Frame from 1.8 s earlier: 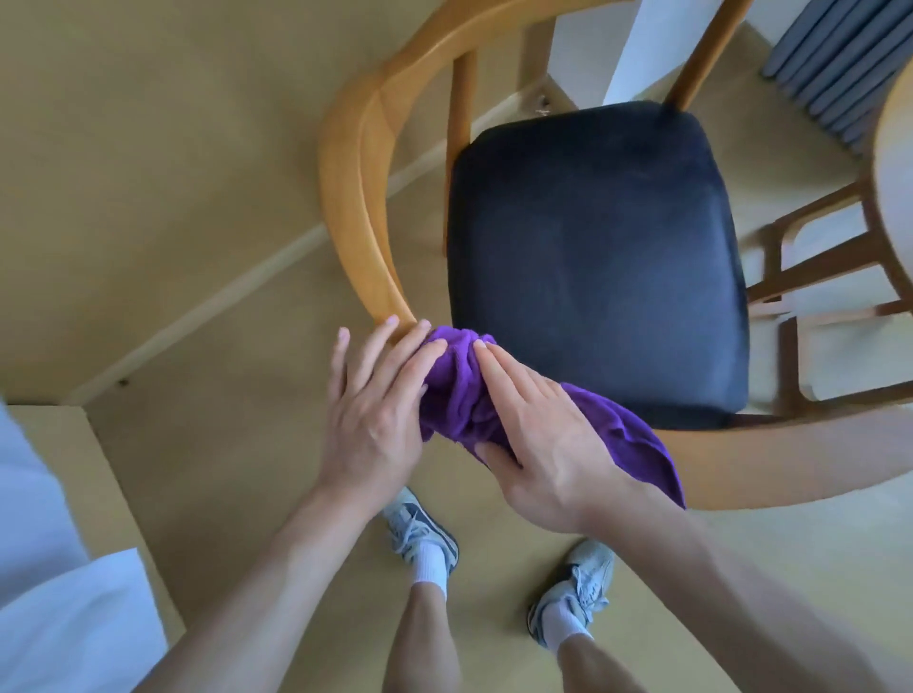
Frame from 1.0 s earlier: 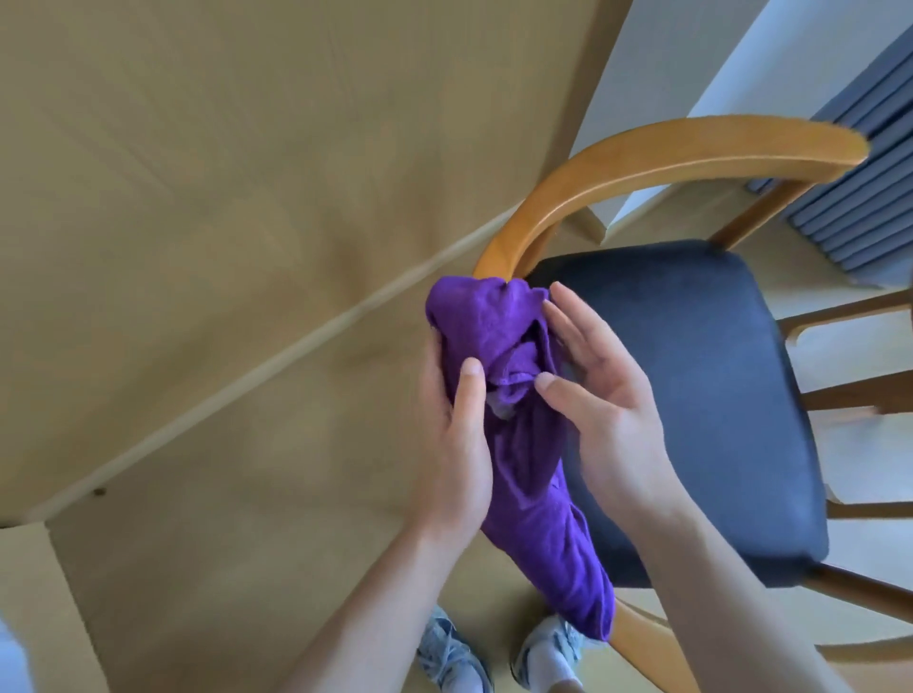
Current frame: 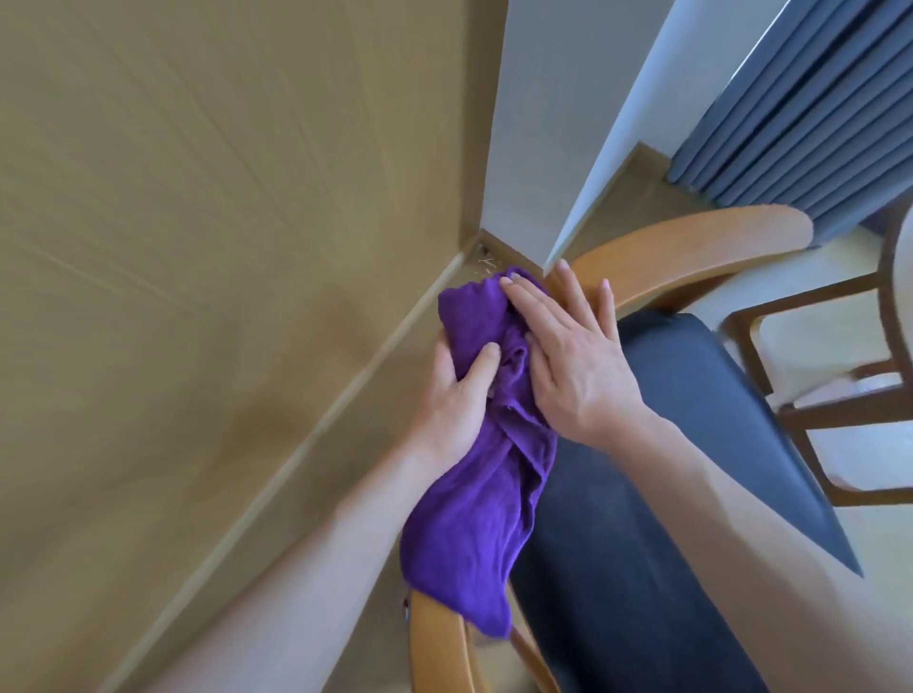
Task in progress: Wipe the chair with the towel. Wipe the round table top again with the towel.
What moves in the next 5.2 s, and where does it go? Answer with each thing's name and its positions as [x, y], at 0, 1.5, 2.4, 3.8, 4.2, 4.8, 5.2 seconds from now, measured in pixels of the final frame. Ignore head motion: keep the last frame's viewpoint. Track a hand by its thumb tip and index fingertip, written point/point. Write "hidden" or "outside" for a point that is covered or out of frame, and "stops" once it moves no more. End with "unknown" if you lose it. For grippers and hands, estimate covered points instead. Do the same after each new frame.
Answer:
purple towel: [485, 446] [708, 241] [424, 626] outside outside outside outside
left hand: [494, 343]/[475, 319] [586, 312]/[565, 247] [379, 616]/[378, 596] outside outside outside outside
right hand: [539, 333]/[509, 279] [715, 210]/[741, 186] [426, 633]/[398, 546] outside outside outside outside

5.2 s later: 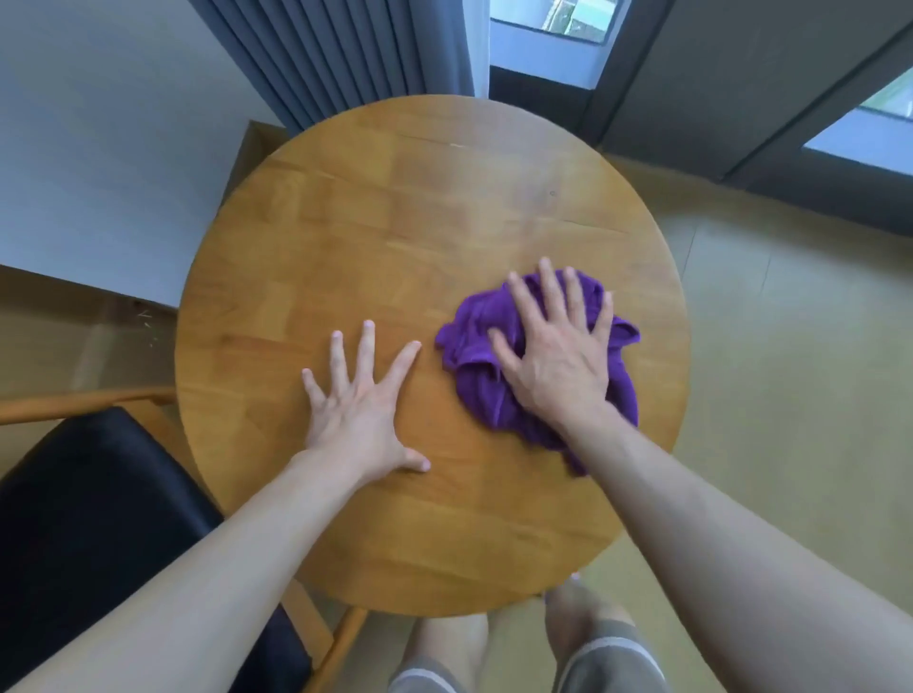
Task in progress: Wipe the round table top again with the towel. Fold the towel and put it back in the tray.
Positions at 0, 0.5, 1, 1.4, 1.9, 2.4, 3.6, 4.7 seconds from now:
purple towel: [535, 363] [511, 238] [583, 434] [574, 446] hidden hidden hidden hidden
left hand: [437, 466]/[411, 335] [432, 460]/[405, 330] [426, 454]/[407, 338] [485, 407]/[478, 346] unknown
right hand: [495, 332]/[517, 281] [466, 219]/[478, 166] [535, 412]/[550, 389] [543, 269]/[577, 428] unknown

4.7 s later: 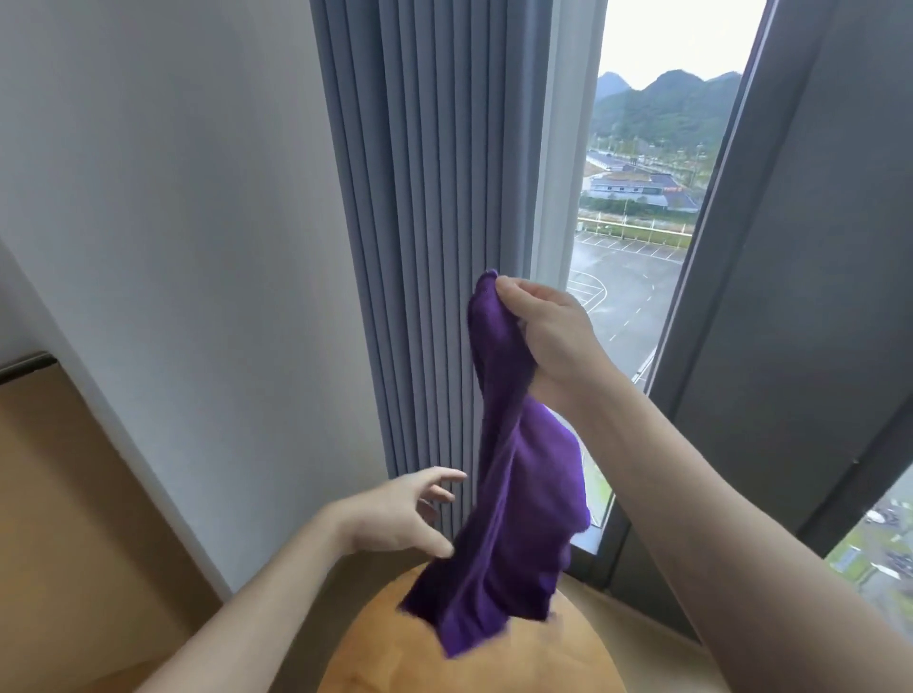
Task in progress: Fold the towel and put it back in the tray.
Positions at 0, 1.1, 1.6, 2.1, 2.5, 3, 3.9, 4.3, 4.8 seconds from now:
purple towel: [511, 479] [526, 476] [496, 515] [480, 410] [498, 442] [496, 412] [478, 501] [492, 461] [511, 457]
left hand: [450, 549]/[473, 477] [495, 442]/[518, 431] [415, 415]/[410, 419] [350, 326]/[375, 341] [408, 361]/[413, 326] [503, 359]/[506, 305] [483, 423]/[492, 432] [456, 430]/[429, 415] [485, 437]/[458, 425]
right hand: [491, 284]/[483, 303] [566, 451]/[552, 478] [571, 482]/[583, 462] [621, 386]/[617, 319] [607, 344]/[596, 361] [550, 369]/[526, 296] [523, 444]/[511, 470] [547, 432]/[529, 395] [576, 438]/[574, 427]

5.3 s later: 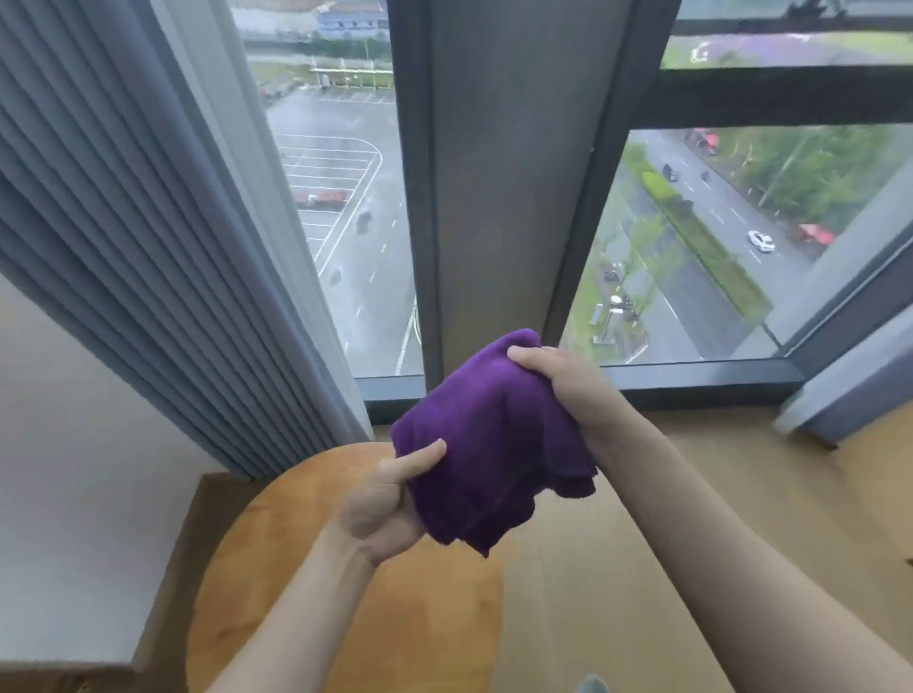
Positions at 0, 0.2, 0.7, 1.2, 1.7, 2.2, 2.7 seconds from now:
purple towel: [492, 440] [638, 448] outside outside outside outside outside
left hand: [464, 453]/[475, 438] [607, 411]/[599, 410] outside outside outside outside outside
right hand: [510, 354]/[503, 367] [697, 408]/[673, 412] outside outside outside outside outside

